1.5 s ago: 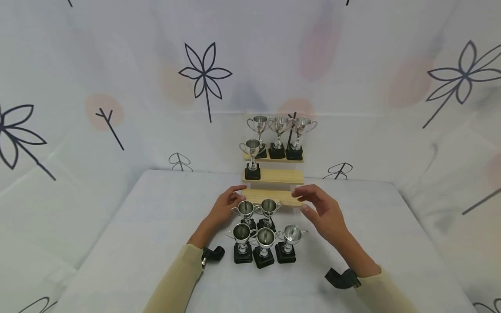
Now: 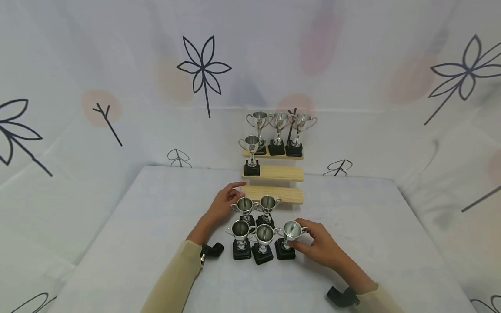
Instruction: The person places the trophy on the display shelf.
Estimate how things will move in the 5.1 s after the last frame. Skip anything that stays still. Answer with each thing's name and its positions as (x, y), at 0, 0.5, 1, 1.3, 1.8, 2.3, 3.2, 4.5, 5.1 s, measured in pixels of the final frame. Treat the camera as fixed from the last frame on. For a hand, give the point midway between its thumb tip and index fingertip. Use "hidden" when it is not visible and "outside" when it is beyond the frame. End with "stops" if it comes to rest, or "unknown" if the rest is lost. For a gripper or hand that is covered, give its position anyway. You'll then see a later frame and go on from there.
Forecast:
silver trophy with black base: (288, 241) (292, 237) (299, 223) (301, 215) (300, 194) (294, 173) (279, 160) (272, 157) (273, 157)
right hand: (293, 239) (297, 236) (305, 220) (308, 211) (307, 192) (301, 172) (287, 160) (280, 157) (289, 157)

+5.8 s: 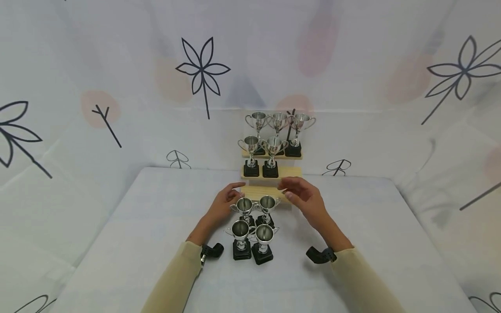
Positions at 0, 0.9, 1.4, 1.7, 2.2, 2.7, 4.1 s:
silver trophy with black base: (266, 212) (266, 212) (268, 211) (271, 209) (279, 203) (287, 194) (296, 162)
right hand: (291, 186) (273, 217) (275, 215) (277, 211) (285, 202) (292, 192) (302, 164)

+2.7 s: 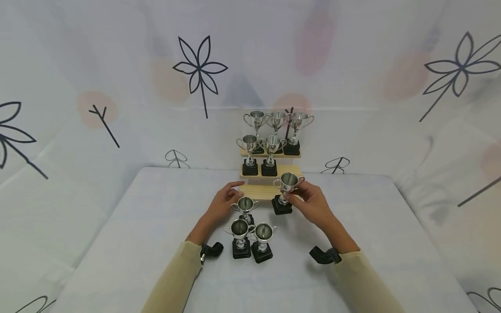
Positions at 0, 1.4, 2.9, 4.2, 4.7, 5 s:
silver trophy with black base: (286, 193) (294, 161) (292, 157) stops
right hand: (291, 191) (301, 162) (305, 155) (272, 242) (268, 243) (268, 243)

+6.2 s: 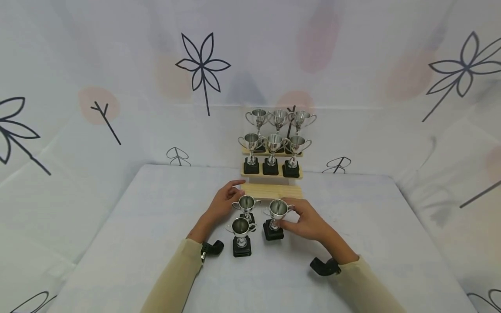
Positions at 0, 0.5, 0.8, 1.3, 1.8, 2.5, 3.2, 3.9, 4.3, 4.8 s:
silver trophy with black base: (276, 219) (275, 205) (271, 194) (262, 183) (256, 180) (253, 177) stops
right hand: (279, 219) (279, 203) (275, 192) (269, 184) (263, 181) (260, 178) (266, 179) (262, 207) (254, 213) (251, 213)

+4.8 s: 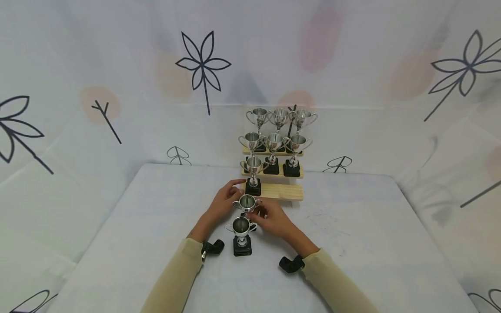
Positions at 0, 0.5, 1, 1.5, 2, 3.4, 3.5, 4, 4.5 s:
silver trophy with black base: (247, 211) (248, 211) (251, 208) (259, 201) (269, 193) (275, 182) (275, 182) (274, 180) (273, 178)
right hand: (252, 213) (252, 213) (256, 210) (265, 203) (275, 194) (281, 182) stops

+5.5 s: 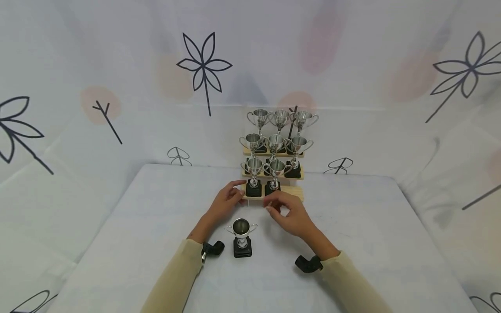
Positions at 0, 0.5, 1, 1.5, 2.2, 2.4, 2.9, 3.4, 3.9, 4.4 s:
silver trophy with black base: (242, 237) (242, 237) (242, 238) (243, 238) (259, 220) (266, 213) (282, 201) (295, 189) (300, 184) (298, 183)
right hand: (272, 204) (249, 231) (246, 238) (247, 239) (263, 221) (270, 213) (288, 203) (301, 191) (306, 183) (304, 183)

